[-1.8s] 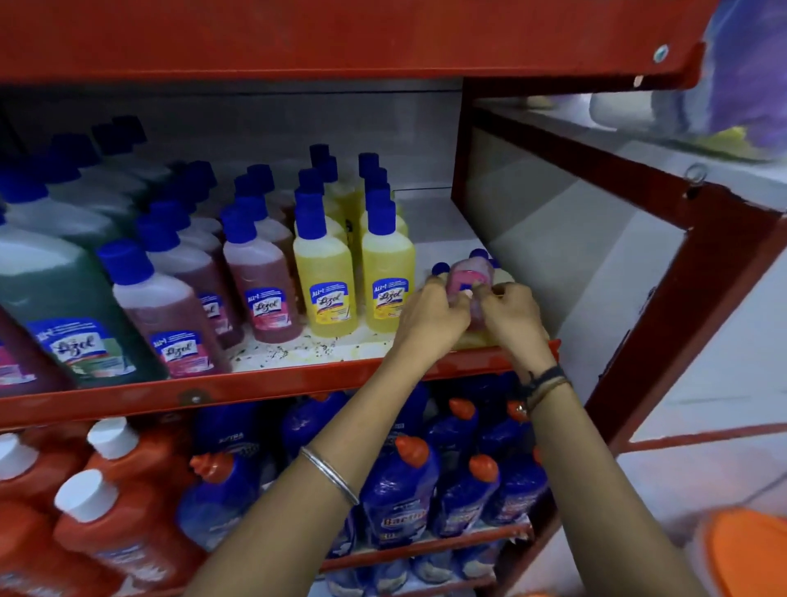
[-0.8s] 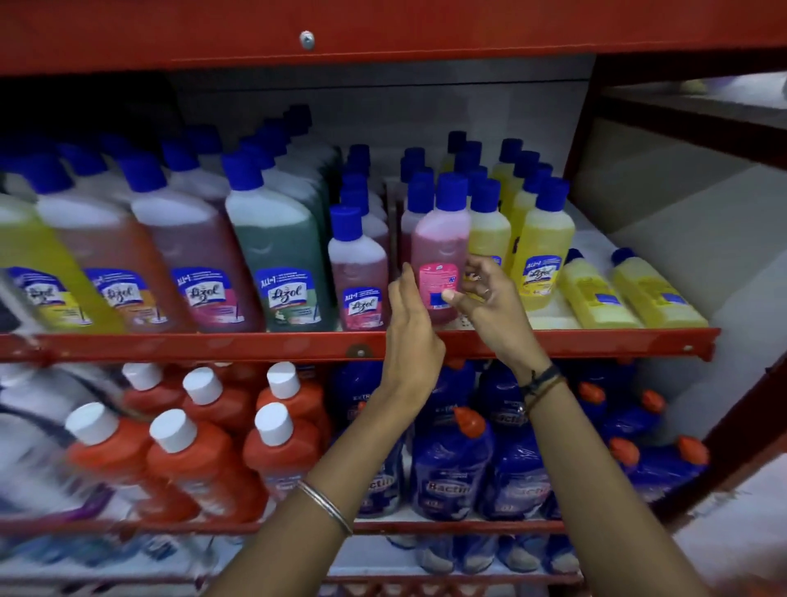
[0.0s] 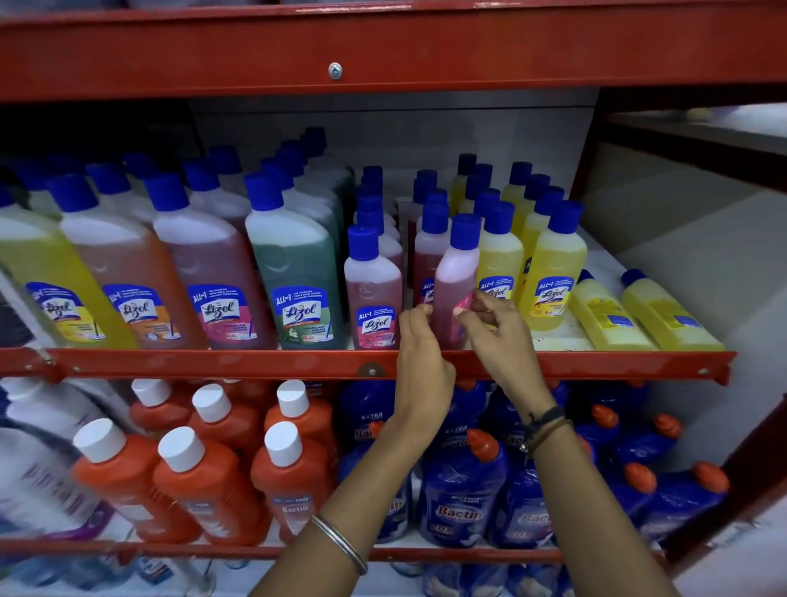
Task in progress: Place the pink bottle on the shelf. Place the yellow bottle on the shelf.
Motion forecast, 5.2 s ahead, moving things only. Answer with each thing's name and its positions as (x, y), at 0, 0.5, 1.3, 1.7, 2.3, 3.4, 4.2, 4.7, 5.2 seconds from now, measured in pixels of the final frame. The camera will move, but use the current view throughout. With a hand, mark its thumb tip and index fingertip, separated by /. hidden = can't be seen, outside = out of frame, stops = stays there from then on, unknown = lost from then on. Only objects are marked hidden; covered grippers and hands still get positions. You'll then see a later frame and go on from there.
small pink Lizol bottle: (456, 283) (453, 283) (434, 280) stops
small yellow Lizol bottle: (605, 315) (605, 315) (605, 315) (608, 308) (656, 260) (518, 280) (502, 283) stops
small yellow Lizol bottle: (665, 315) (665, 315) (665, 315) (665, 315) (665, 315) (665, 315) (665, 315) (665, 315) (663, 298)
left hand: (428, 360)/(430, 305) (448, 337)/(425, 290) (460, 348)/(426, 295) (587, 351)/(584, 330) (626, 318)/(606, 260) (490, 343)/(498, 309) (498, 343)/(497, 315) (556, 313)/(558, 292) (665, 318)/(636, 309)
right hand: (458, 308)/(455, 300) (455, 305)/(453, 302) (463, 318)/(471, 298) (620, 321)/(631, 331) (637, 298)/(657, 278) (498, 309)/(522, 288) (519, 297)/(514, 286) (576, 298)/(576, 287) (656, 313)/(665, 323)

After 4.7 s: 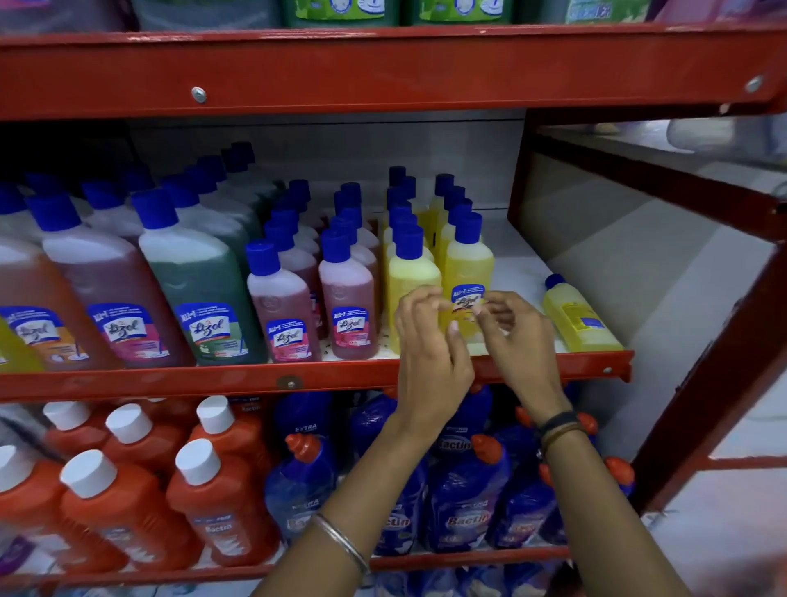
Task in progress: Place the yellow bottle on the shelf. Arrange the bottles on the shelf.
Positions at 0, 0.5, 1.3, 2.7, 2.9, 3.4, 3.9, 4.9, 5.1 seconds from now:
small yellow Lizol bottle: (578, 316) (569, 302) (485, 292) (478, 293) (479, 292) (482, 301) stops
left hand: (450, 321)/(448, 301) (569, 321)/(547, 313) (459, 342)/(450, 290) (468, 361)/(451, 299) (463, 362)/(459, 308) (435, 341)/(421, 316) (399, 321)/(388, 299) (361, 347)/(360, 316) (324, 340)/(321, 311)
right hand: (479, 305)/(482, 294) (567, 316)/(575, 325) (473, 323)/(497, 292) (501, 301)/(483, 305) (501, 304)/(485, 310) (505, 327)/(497, 313) (449, 304)/(421, 296) (433, 345)/(414, 319) (378, 347)/(373, 314)

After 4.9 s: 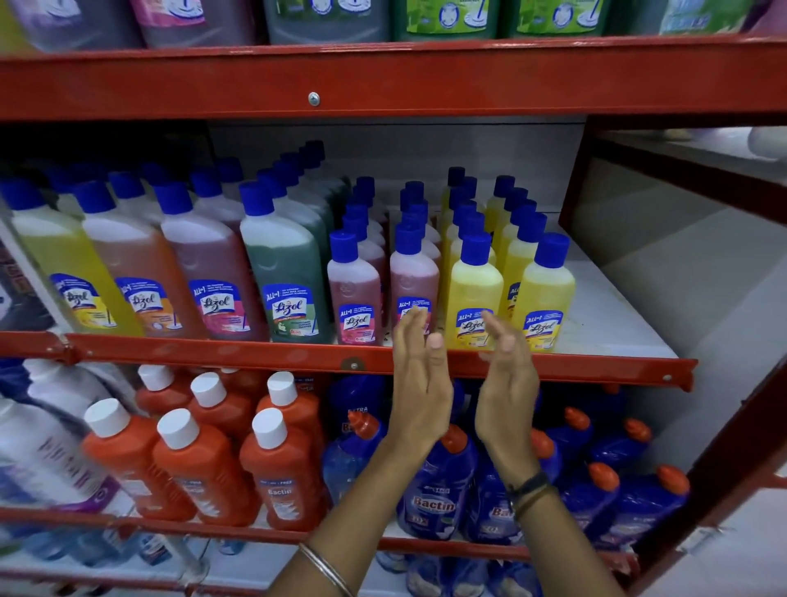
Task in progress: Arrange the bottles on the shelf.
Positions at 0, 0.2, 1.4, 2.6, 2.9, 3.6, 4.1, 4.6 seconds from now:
left hand: (438, 331)/(428, 305) (407, 322)/(390, 299) (361, 347)/(365, 336) (230, 316)/(252, 295) (218, 310)/(261, 295) (89, 295)/(123, 294) (85, 299)/(131, 307) (31, 279)/(54, 281)
right hand: (508, 333)/(481, 311) (456, 331)/(438, 305) (412, 325)/(382, 312) (275, 320)/(323, 299) (274, 311)/(284, 325) (172, 317)/(185, 313) (101, 304)/(162, 295) (29, 298)/(96, 294)

